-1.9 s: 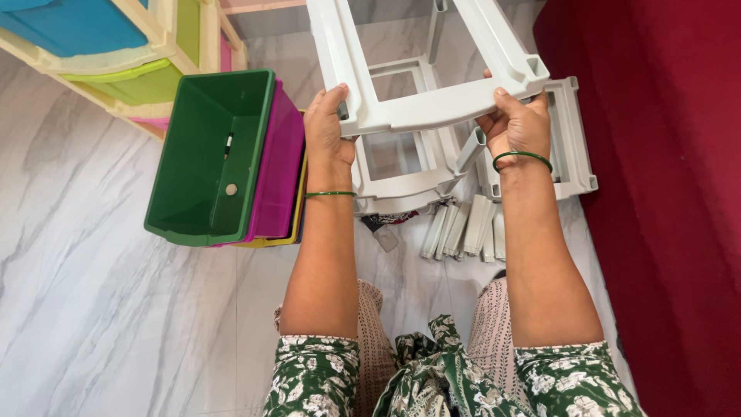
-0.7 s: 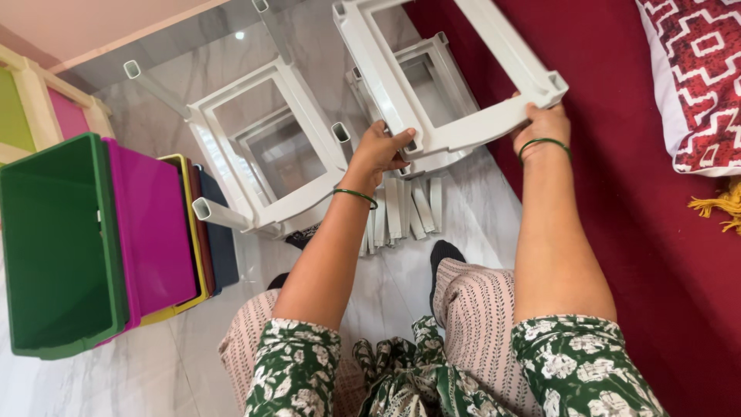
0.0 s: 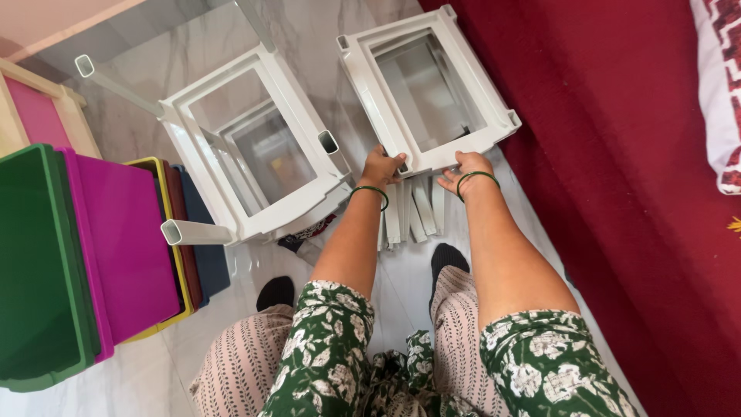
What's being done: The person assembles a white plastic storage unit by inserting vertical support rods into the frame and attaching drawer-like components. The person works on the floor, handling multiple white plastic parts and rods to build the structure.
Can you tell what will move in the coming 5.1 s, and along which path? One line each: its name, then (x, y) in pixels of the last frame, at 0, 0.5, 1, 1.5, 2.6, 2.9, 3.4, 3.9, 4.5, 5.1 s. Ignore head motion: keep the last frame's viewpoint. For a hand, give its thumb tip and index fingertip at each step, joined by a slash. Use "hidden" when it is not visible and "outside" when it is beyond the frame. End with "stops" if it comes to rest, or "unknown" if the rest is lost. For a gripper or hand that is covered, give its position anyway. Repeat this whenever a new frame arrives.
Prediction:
white hollow support rod: (197, 233) (197, 233) (197, 233) (197, 233) (208, 227) (226, 217) (225, 221) (222, 227) (232, 233) (232, 235)
left hand: (405, 155)/(397, 150) (411, 152)/(400, 150) (419, 145)/(396, 138) (378, 141)/(359, 122) (219, 232)/(199, 216) (248, 228)/(233, 211) (240, 233)/(226, 221) stops
right hand: (458, 153)/(457, 153) (449, 153)/(448, 156) (441, 147)/(445, 142) (381, 126)/(373, 115) (215, 233)/(206, 206) (217, 234)/(213, 215) (228, 234)/(227, 219) (257, 247)/(226, 225) (249, 248)/(229, 226) (249, 240)/(228, 224)

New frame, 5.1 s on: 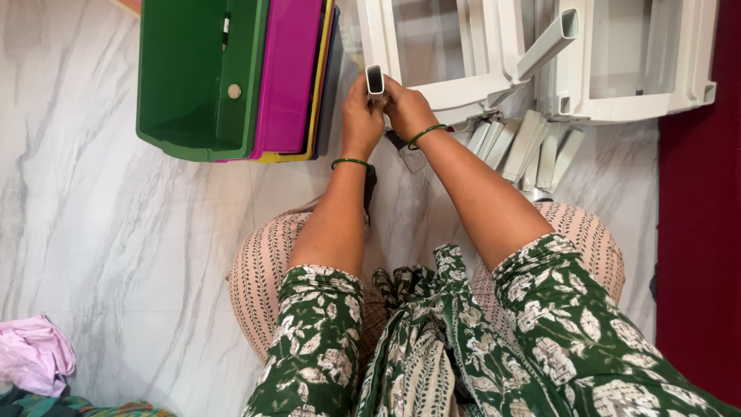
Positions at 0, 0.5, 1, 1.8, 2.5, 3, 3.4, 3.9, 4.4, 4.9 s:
white hollow support rod: (375, 91) (380, 75) (475, 97) (529, 163) (526, 158) hidden hidden hidden hidden hidden
white hollow support rod: (546, 45) (546, 45) (546, 45) (546, 45) (546, 45) (546, 45) (541, 58) (530, 59) (528, 62) (542, 52)
left hand: (380, 99)/(374, 76) (393, 90)/(383, 66) (480, 108)/(480, 81) (523, 185)/(513, 168) (520, 179)/(517, 178) (545, 103)/(550, 94) (517, 72)/(518, 56) (507, 89)/(511, 58) (501, 93)/(508, 62) (496, 97)/(509, 63)
right hand: (384, 105)/(374, 78) (392, 95)/(387, 68) (458, 110)/(474, 91) (508, 194)/(518, 197) (515, 184)/(525, 180) (536, 99)/(548, 82) (521, 69)/(535, 49) (509, 75)/(520, 56) (508, 73)/(518, 63) (521, 64)/(529, 53)

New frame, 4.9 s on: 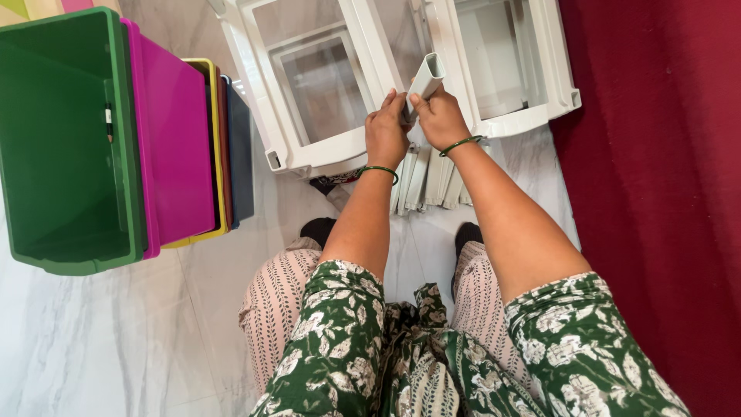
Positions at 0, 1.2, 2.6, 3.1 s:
white hollow support rod: (423, 83) (420, 86) (454, 170) (462, 169)
left hand: (403, 126)/(405, 95) (413, 113)/(405, 86) (447, 203)/(439, 186) (445, 196)/(435, 186)
right hand: (412, 96)/(417, 84) (407, 105)/(416, 79) (452, 200)/(459, 186) (447, 196)/(462, 183)

